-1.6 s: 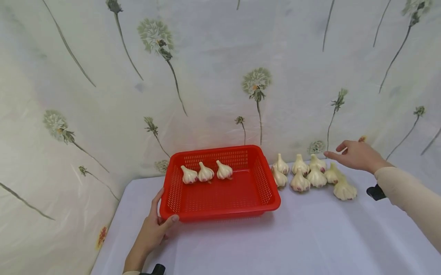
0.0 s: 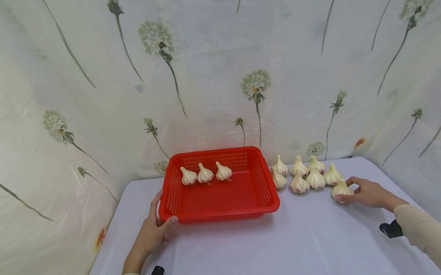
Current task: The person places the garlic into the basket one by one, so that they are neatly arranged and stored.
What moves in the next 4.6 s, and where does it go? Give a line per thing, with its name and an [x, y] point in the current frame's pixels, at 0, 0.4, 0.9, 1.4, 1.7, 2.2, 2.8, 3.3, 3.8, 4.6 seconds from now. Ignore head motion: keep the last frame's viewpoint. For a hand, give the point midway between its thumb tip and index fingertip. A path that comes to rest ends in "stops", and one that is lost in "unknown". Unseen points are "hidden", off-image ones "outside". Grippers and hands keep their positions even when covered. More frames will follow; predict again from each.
white garlic bulb: [342, 192] [342, 192] [342, 191] [344, 187] [338, 180] [314, 165] [267, 149] [246, 153] [242, 157] [241, 165]
right hand: [346, 190] [347, 189] [346, 189] [349, 185] [344, 179] [318, 165] [274, 151] [253, 152] [248, 160] [250, 165]

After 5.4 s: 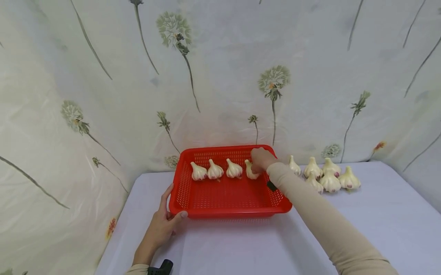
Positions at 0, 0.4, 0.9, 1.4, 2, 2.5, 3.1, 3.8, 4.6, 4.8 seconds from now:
right hand: [262, 166] [262, 168] [261, 168] [261, 169] [260, 168] [265, 163] [309, 154] [301, 180] [295, 181] [292, 181]

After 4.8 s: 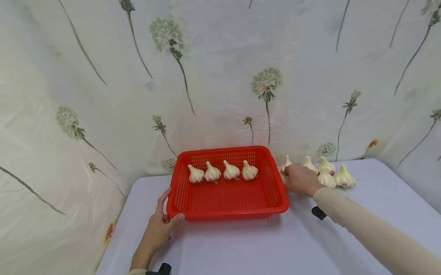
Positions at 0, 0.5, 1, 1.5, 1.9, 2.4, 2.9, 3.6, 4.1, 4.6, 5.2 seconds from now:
white garlic bulb: [284, 178] [284, 178] [284, 179] [286, 178] [290, 167] [285, 150] [263, 146] [225, 161] [212, 174] [204, 182] [199, 187]
right hand: [288, 180] [289, 179] [289, 180] [292, 180] [298, 170] [289, 152] [268, 146] [231, 162] [218, 171] [210, 181] [206, 185]

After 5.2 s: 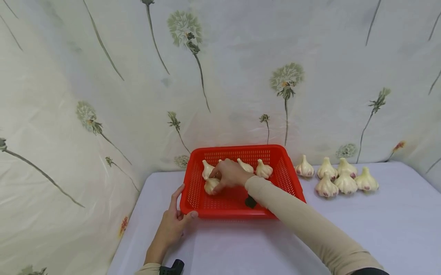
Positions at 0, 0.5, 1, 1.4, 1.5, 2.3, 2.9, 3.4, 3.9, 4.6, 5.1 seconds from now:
right hand: [219, 183] [219, 183] [219, 182] [220, 181] [220, 181] [220, 181] [244, 159] [296, 155] [324, 173] [325, 178] [325, 186]

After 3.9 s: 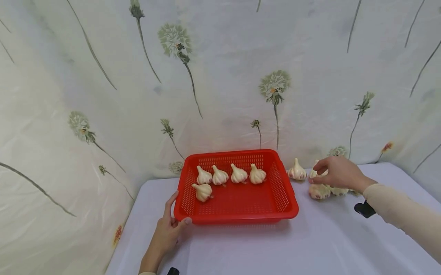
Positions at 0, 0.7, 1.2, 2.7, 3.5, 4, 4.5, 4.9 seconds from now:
white garlic bulb: [319, 190] [317, 190] [314, 192] [314, 174] [278, 159] [250, 168] [230, 178] [226, 183]
right hand: [316, 175] [317, 180] [317, 189] [319, 180] [284, 165] [258, 173] [241, 180] [232, 184]

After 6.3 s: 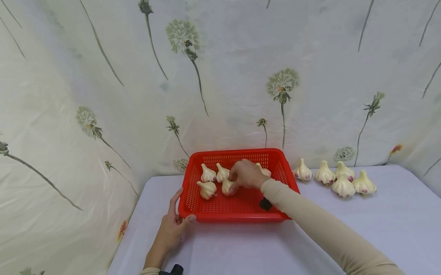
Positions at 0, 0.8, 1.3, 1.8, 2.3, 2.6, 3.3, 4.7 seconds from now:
white garlic bulb: [343, 187] [343, 187] [343, 187] [343, 187] [343, 187] [343, 187] [342, 189] [331, 175]
right hand: [236, 184] [237, 185] [244, 178] [291, 156] [339, 167] [351, 182] [346, 191] [335, 176]

